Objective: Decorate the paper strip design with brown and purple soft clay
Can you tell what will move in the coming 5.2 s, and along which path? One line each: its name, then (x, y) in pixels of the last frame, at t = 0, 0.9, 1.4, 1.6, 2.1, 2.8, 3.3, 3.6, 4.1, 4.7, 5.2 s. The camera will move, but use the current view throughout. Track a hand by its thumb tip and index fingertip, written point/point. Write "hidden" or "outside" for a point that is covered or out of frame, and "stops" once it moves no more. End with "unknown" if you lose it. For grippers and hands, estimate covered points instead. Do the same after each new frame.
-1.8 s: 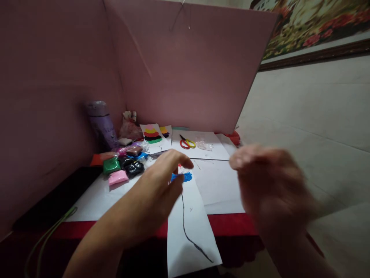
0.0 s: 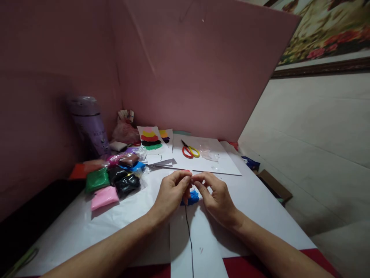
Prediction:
small brown clay lump: (190, 181) (189, 180) (179, 168) (178, 167) (175, 165) (173, 166) (172, 168) (172, 164) hidden hidden hidden
left hand: (196, 175)/(194, 177) (195, 172)/(194, 176) (182, 162)/(182, 166) (182, 162)/(179, 163) (175, 156)/(176, 165) (177, 164)/(176, 164) (174, 165)/(177, 164) (181, 164)/(178, 160) (179, 162)/(180, 156) (178, 163)/(178, 162) (180, 164)/(179, 166)
right hand: (196, 181)/(192, 182) (198, 185)/(194, 184) (208, 179)/(203, 175) (210, 176)/(204, 175) (210, 175)/(206, 174) (220, 167)/(217, 164) (233, 161)/(227, 159) (226, 163)/(221, 163) (220, 168)/(214, 166) (216, 172)/(210, 171) (211, 175)/(205, 173)

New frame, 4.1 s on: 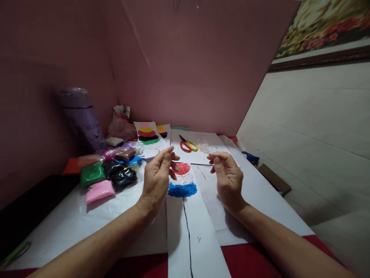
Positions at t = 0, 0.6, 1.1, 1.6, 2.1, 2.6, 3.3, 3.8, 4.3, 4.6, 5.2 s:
white paper strip with red, white and blue design: (186, 216) (186, 216) (186, 216) (186, 216) (186, 216) (186, 213) (189, 211) (187, 209) (189, 205) (190, 205) (192, 203)
left hand: (174, 152)/(175, 148) (173, 154)/(174, 154) (176, 155)/(175, 158) (174, 156)/(174, 159) (165, 159)/(165, 157) (167, 156)/(166, 156) (173, 162)/(175, 162) (180, 159)/(177, 165) (175, 156)/(179, 158) (177, 158)/(180, 163) (174, 160)/(175, 164)
right hand: (216, 159)/(210, 157) (212, 163)/(206, 162) (207, 166)/(201, 163) (200, 167)/(194, 167) (198, 162)/(198, 164) (194, 172)/(194, 167) (200, 165)/(199, 160) (201, 161)/(199, 164) (199, 164)/(198, 166) (200, 163)/(199, 164) (201, 162)/(202, 165)

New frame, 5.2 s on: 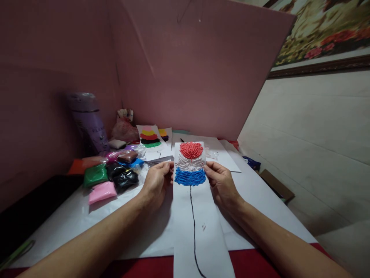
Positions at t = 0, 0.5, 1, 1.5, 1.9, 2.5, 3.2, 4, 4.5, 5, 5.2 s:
white paper strip with red, white and blue design: (193, 206) (194, 205) (193, 205) (193, 205) (193, 206) (192, 208) (184, 217) (184, 217) (184, 217) (184, 222) (184, 213)
left hand: (176, 163)/(176, 166) (183, 165)/(177, 172) (181, 166)/(177, 173) (180, 165)/(178, 171) (181, 164)/(179, 170) (164, 168)/(164, 161) (161, 155)/(164, 159) (162, 158)/(166, 158) (172, 155)/(168, 159) (168, 154)/(169, 159) (171, 153)/(171, 158)
right hand: (202, 165)/(203, 168) (203, 166)/(203, 165) (203, 165)/(203, 165) (203, 165)/(203, 166) (203, 165)/(203, 166) (200, 167)/(200, 167) (196, 172)/(194, 171) (193, 175)/(191, 177) (196, 172)/(194, 174) (195, 172)/(194, 174) (198, 170)/(196, 172)

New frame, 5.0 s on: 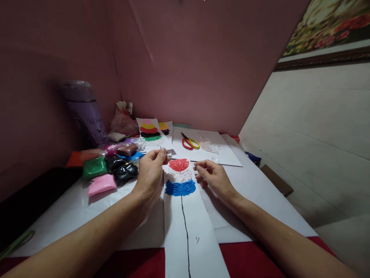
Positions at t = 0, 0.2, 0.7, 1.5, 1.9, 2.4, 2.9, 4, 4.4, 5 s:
white paper strip with red, white and blue design: (184, 215) (184, 205) (187, 204) stops
small brown clay lump: hidden hidden hidden (182, 167) (184, 169) (185, 169) (180, 166) (181, 157) (182, 158) (184, 159)
left hand: (168, 147)/(169, 152) (171, 146)/(171, 151) (179, 154)/(176, 157) (193, 168)/(186, 162) (196, 170)/(191, 166) (197, 169)/(188, 164) (195, 167)/(185, 162) (189, 154)/(188, 166) (195, 164)/(186, 168) (191, 158)/(186, 169)

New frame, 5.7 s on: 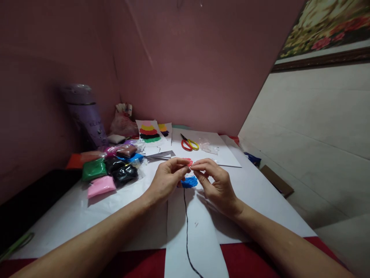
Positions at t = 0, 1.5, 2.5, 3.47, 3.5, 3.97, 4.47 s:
left hand: (193, 167)/(189, 165) (194, 165)/(188, 170) (172, 150)/(172, 159) (171, 153)/(171, 160) (171, 152)/(172, 160) outside/(226, 259) (243, 268)/(231, 253)
right hand: (196, 171)/(190, 172) (197, 171)/(191, 169) (186, 192)/(185, 195) (192, 188)/(185, 194) (192, 186)/(184, 190) (197, 158)/(198, 164) (208, 192)/(200, 191)

